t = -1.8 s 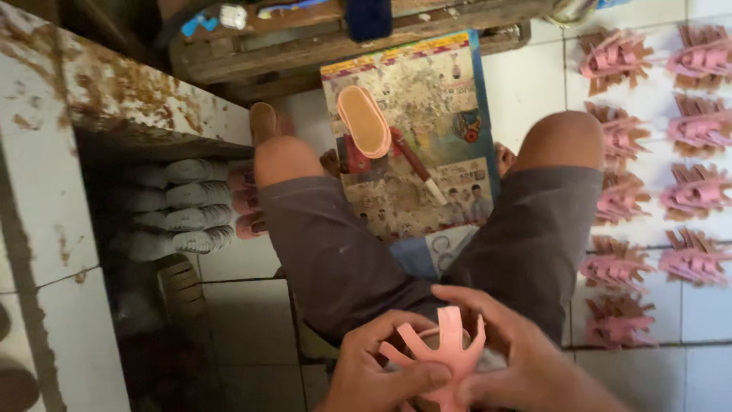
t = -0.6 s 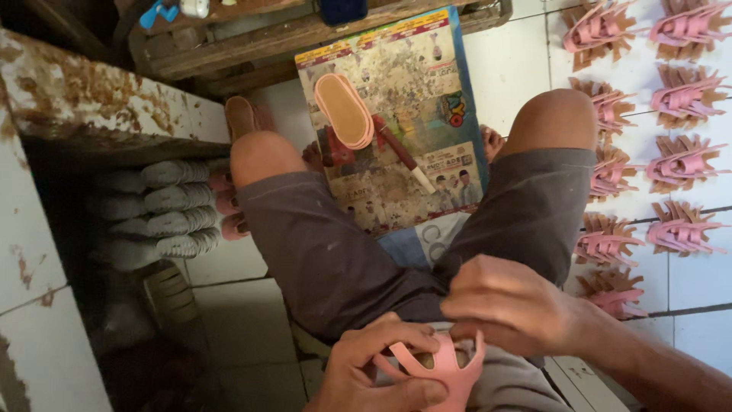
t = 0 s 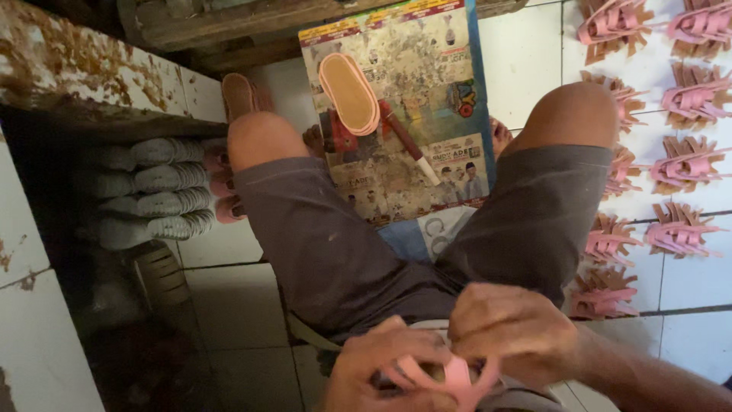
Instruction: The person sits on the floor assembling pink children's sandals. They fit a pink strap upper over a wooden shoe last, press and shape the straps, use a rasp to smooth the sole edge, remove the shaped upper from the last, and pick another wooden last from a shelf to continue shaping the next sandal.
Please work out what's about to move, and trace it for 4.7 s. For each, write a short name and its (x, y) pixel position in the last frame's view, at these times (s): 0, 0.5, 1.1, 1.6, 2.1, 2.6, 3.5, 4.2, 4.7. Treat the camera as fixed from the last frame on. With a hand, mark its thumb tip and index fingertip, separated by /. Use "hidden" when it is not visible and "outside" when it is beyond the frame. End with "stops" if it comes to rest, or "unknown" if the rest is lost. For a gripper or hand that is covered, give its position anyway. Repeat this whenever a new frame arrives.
pink sandal upper on a wooden last: (448, 382) outside (423, 367) (401, 374) (413, 396) (419, 369) (436, 408) (466, 379) (463, 375)
left hand: (439, 399)/(437, 362) (451, 379)/(460, 395) (397, 372)/(411, 339) (373, 382)/(387, 340) (401, 370)/(413, 337) (408, 369)/(416, 337) (429, 394)/(434, 336) (431, 350)/(435, 355) (430, 349)/(444, 294)
right hand: (479, 366)/(460, 351) outside (503, 354)/(437, 335) (430, 349)/(429, 350) (434, 379)/(335, 310) (445, 337)/(442, 339) outside/(398, 305) (506, 391)/(478, 343) (494, 389)/(478, 285)

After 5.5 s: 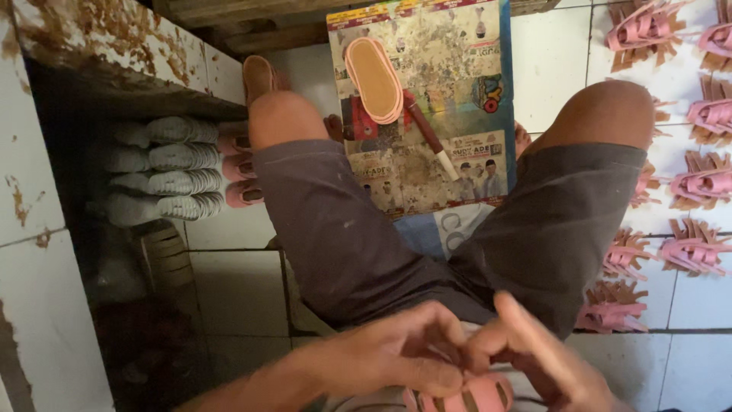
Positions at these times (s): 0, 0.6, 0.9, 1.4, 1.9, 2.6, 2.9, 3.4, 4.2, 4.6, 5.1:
pink sandal upper on a wooden last: (460, 395) (437, 328) (422, 237) (426, 243) (440, 179) (399, 158) (343, 188) (350, 192) (360, 198) (370, 220) (377, 225)
left hand: (451, 371)/(460, 361) (436, 337)/(445, 312) (403, 228)/(428, 227) (402, 251)/(415, 216) (445, 220)/(420, 195) (374, 191)/(360, 180) (342, 193)/(332, 181) (344, 189)/(335, 186) (358, 227)/(345, 197) (363, 248)/(345, 238) (361, 254)/(346, 246)
right hand: outside/(501, 301) (471, 356)/(481, 247) (441, 291)/(481, 225) (444, 289)/(467, 252) (484, 206)/(481, 174) (423, 203)/(435, 171) (344, 182)/(339, 174) (347, 162)/(342, 159) (356, 213)/(358, 143) (367, 237)/(357, 186) (363, 206)/(355, 190)

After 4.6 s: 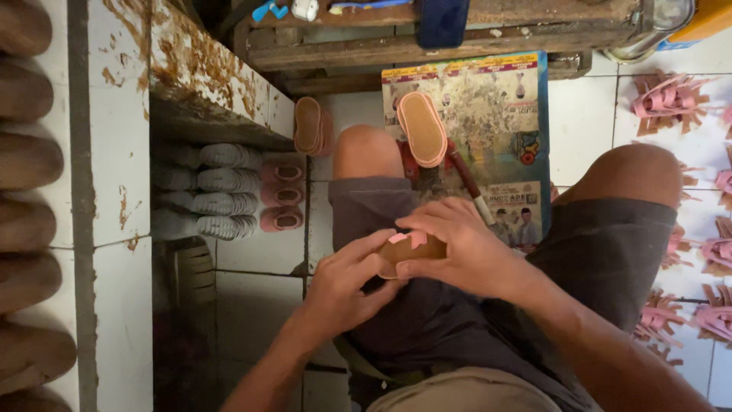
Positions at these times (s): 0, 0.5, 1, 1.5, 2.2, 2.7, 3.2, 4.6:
pink sandal upper on a wooden last: (412, 254) (418, 260) (439, 223) (449, 221) (453, 240) (415, 232) (411, 239) (409, 246)
left hand: (403, 281)/(388, 269) (399, 286)/(386, 276) (393, 266)/(434, 261) (398, 249)/(453, 241) (424, 247)/(400, 245) (405, 253)/(393, 237) (406, 259)/(390, 246) (402, 268)/(394, 254)
right hand: (407, 270)/(401, 221) (406, 240)/(399, 225) (428, 182)/(418, 186) (430, 180)/(427, 190) (453, 228)/(447, 181) (407, 216)/(399, 205) (407, 235)/(399, 221) (409, 252)/(401, 234)

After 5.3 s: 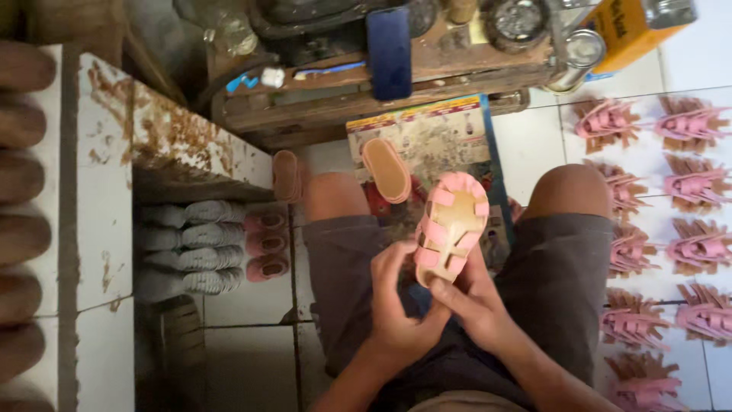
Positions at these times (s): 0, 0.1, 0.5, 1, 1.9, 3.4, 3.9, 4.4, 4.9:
pink sandal upper on a wooden last: (451, 229) (451, 228) (428, 236) (412, 232) (343, 222) (393, 290) (413, 290) (413, 306) (410, 311)
dark red tube tool with a white end: hidden hidden hidden hidden hidden hidden (430, 203) (441, 213) (450, 226)
left hand: (446, 284)/(406, 238) (434, 281)/(392, 218) (420, 274)/(405, 211) (411, 264)/(387, 211) (321, 209)/(334, 192) (363, 287)/(395, 235) (406, 308)/(405, 237) (440, 348)/(407, 261) (446, 354)/(401, 260)
right hand: (436, 288)/(443, 227) (441, 283)/(444, 224) (440, 286)/(430, 226) (425, 262)/(413, 222) (381, 186)/(357, 160) (420, 240)/(399, 224) (428, 214)/(434, 194) (434, 220)/(437, 201) (451, 231)/(443, 208)

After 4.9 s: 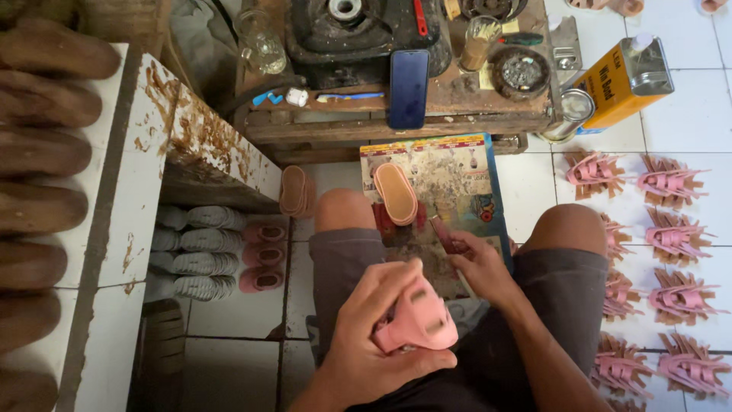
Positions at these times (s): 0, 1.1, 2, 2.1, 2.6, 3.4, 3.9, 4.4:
pink sandal upper on a wooden last: (419, 317) (436, 343) (432, 320) (429, 319) (469, 346) (452, 323) (444, 315) (420, 284)
dark red tube tool with a white end: (451, 250) (473, 271) (487, 282) (491, 287) (479, 277) (509, 288) (491, 270) (523, 316)
left hand: (449, 362)/(415, 266) (434, 323)/(443, 276) (426, 293)/(434, 264) (427, 290)/(433, 260) (475, 370)/(492, 320) (462, 321)/(434, 254) (453, 303)/(424, 248) (409, 261)/(394, 238)
right hand: (449, 257)/(443, 235) (477, 273)/(468, 251) (499, 291)/(488, 259) (505, 301)/(494, 265) (478, 294)/(451, 272) (485, 308)/(478, 266) (471, 290)/(459, 257) (488, 339)/(480, 298)

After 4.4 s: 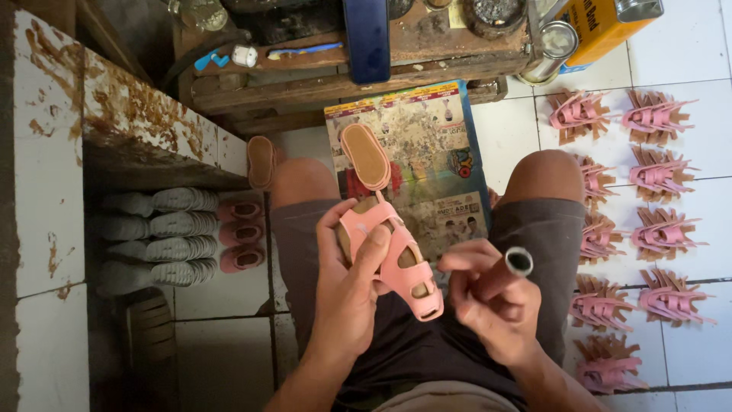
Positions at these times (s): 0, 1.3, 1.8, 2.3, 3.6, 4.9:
pink sandal upper on a wooden last: (391, 254) (425, 265) (409, 297) (411, 312) (406, 299) hidden
dark red tube tool with a white end: (499, 278) (486, 276) (464, 263) (433, 263) (475, 257) (494, 212)
left hand: (376, 232)/(362, 207) (404, 268)/(408, 227) (410, 301)/(418, 260) (410, 298)/(429, 277) (400, 274)/(423, 279) (262, 282)/(266, 292)
right hand: (464, 304)/(454, 263) (423, 302)/(442, 250) (489, 270)/(448, 241) (453, 280)/(439, 242) (491, 272)/(484, 233) (484, 218)/(484, 207)

